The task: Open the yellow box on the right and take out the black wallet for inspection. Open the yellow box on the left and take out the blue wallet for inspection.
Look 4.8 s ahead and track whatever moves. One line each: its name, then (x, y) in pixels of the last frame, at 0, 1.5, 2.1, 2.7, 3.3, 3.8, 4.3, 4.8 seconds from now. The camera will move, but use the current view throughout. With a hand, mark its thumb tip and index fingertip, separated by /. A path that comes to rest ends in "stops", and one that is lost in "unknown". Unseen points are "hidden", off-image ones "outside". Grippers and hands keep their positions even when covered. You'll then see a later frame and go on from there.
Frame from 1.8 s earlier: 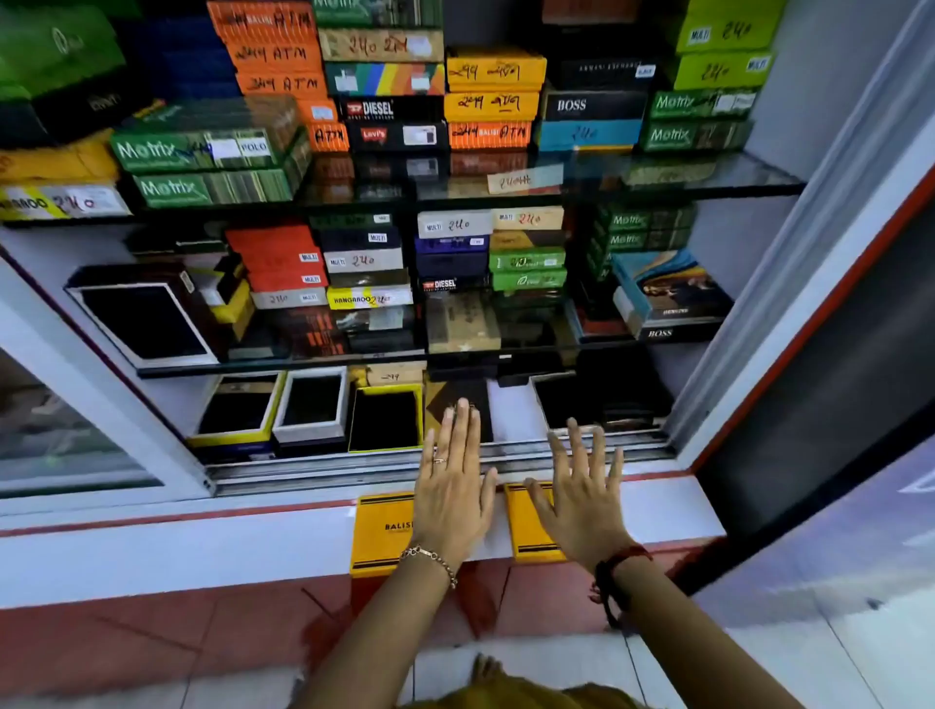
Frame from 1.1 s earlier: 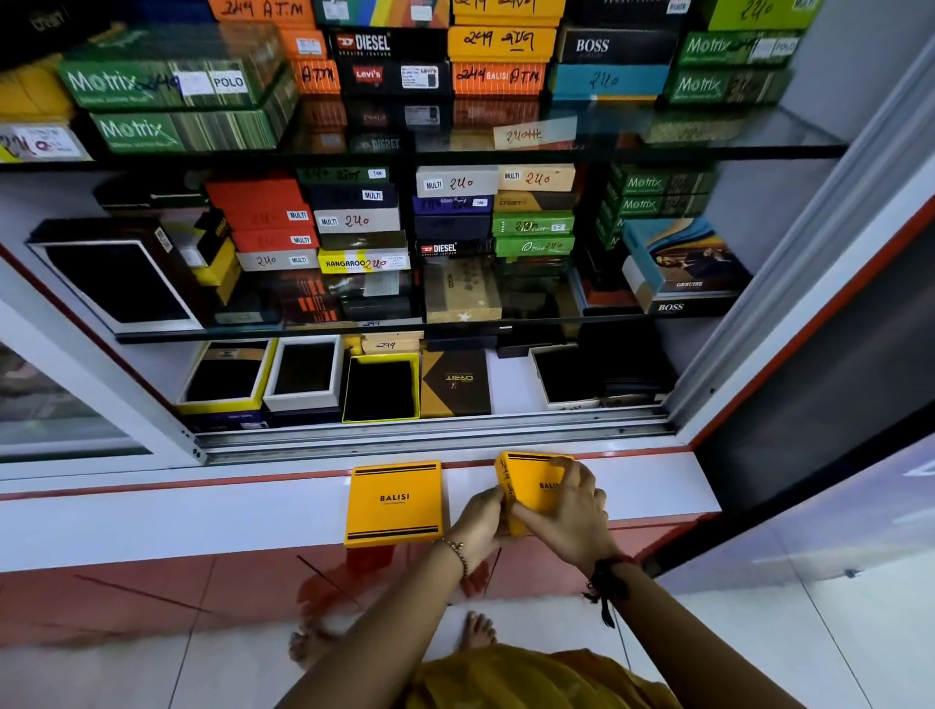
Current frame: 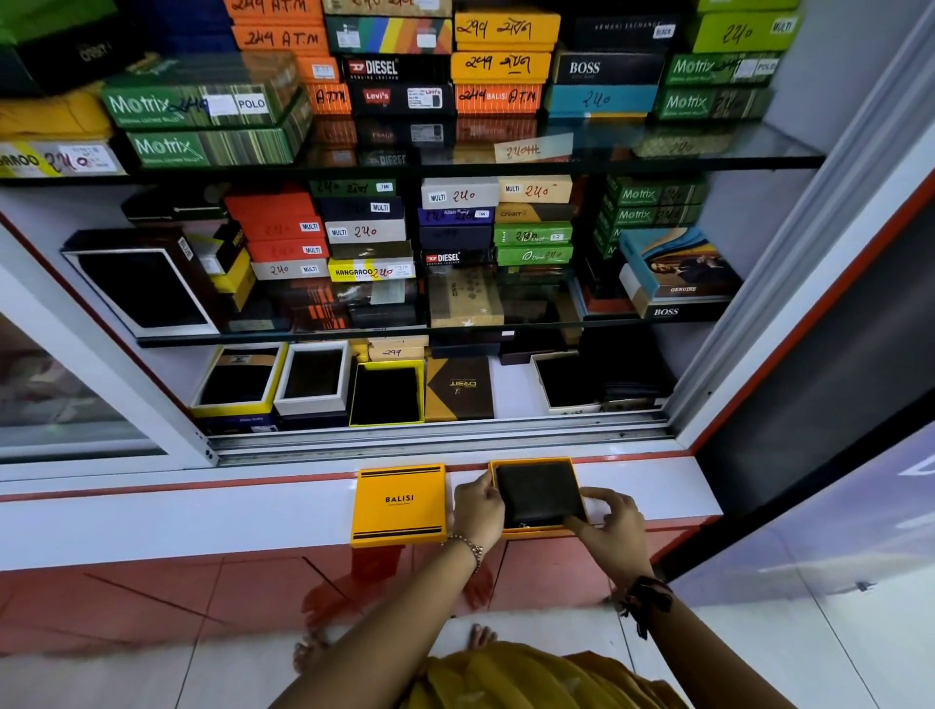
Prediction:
black zip wallet: (536, 494) (519, 461) (510, 508) (521, 470) (537, 479) (519, 498) (504, 504) (504, 504)
left hand: (490, 488)/(509, 486) (490, 462)/(481, 449) (455, 457)/(496, 483) (456, 460)/(501, 458) (527, 499)/(504, 453) (472, 496)/(464, 457) (347, 495)/(352, 509) (359, 489)/(390, 499)
right hand: (561, 520)/(574, 497) (573, 459)/(566, 468) (539, 479)/(527, 481) (582, 454)/(574, 467) (543, 500)/(539, 502) (511, 503)/(519, 483) (380, 507)/(430, 476) (387, 498)/(418, 477)

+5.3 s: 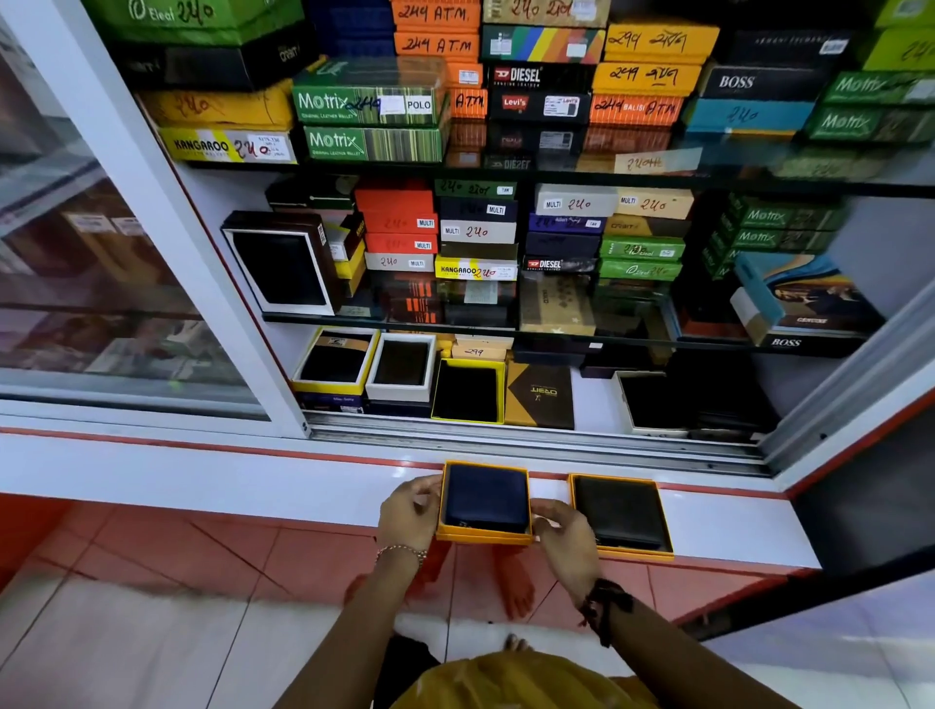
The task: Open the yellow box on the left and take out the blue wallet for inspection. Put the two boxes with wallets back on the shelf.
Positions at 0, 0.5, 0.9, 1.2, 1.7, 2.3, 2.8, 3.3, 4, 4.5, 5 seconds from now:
yellow wallet box: (485, 503) (486, 506) (491, 511) (491, 511) (491, 511) (491, 511) (491, 511) (491, 511) (491, 511) (492, 508) (501, 459)
blue zip wallet: (485, 498) (485, 501) (485, 482) (494, 467) (494, 434) (497, 438) (487, 452) (474, 443) (480, 502) (490, 501) (499, 456)
left hand: (435, 489)/(442, 479) (438, 490)/(440, 483) (449, 467)/(452, 484) (464, 474)/(456, 462) (467, 455)/(471, 445) (447, 445)/(483, 452) (450, 446)/(513, 459) (434, 465)/(431, 430) (468, 532)/(450, 471) (447, 509)/(448, 500) (467, 461)/(445, 442)
right hand: (535, 524)/(528, 510) (517, 527)/(516, 484) (518, 479)/(509, 456) (523, 473)/(516, 448) (485, 467)/(494, 479) (558, 436)/(548, 447) (523, 459)/(512, 473) (545, 449)/(541, 459) (479, 515)/(480, 519) (530, 489)/(527, 486) (523, 451)/(554, 435)

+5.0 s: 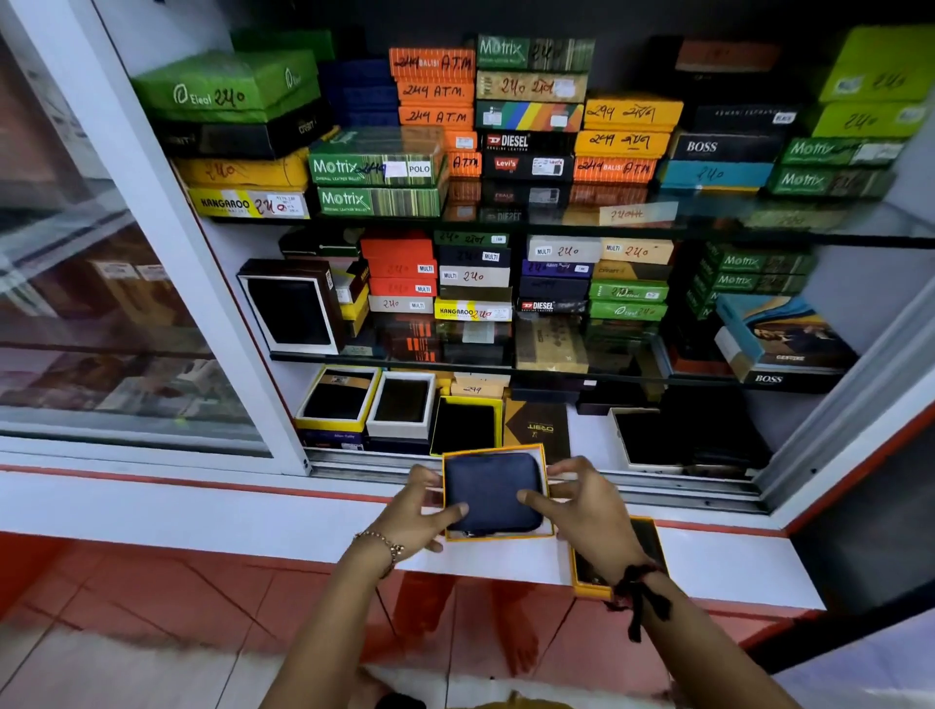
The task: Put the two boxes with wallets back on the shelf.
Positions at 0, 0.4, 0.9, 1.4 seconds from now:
yellow wallet box: (497, 493) (479, 324) (474, 301) (471, 298)
blue zip wallet: (495, 491) (478, 326) (473, 302) (469, 298)
left hand: (464, 495)/(442, 477) (452, 336)/(426, 315) (446, 314)/(419, 289) (579, 536)/(568, 531)
right hand: (518, 485)/(548, 470) (506, 345)/(530, 314) (509, 317)/(535, 295) (652, 536)/(669, 540)

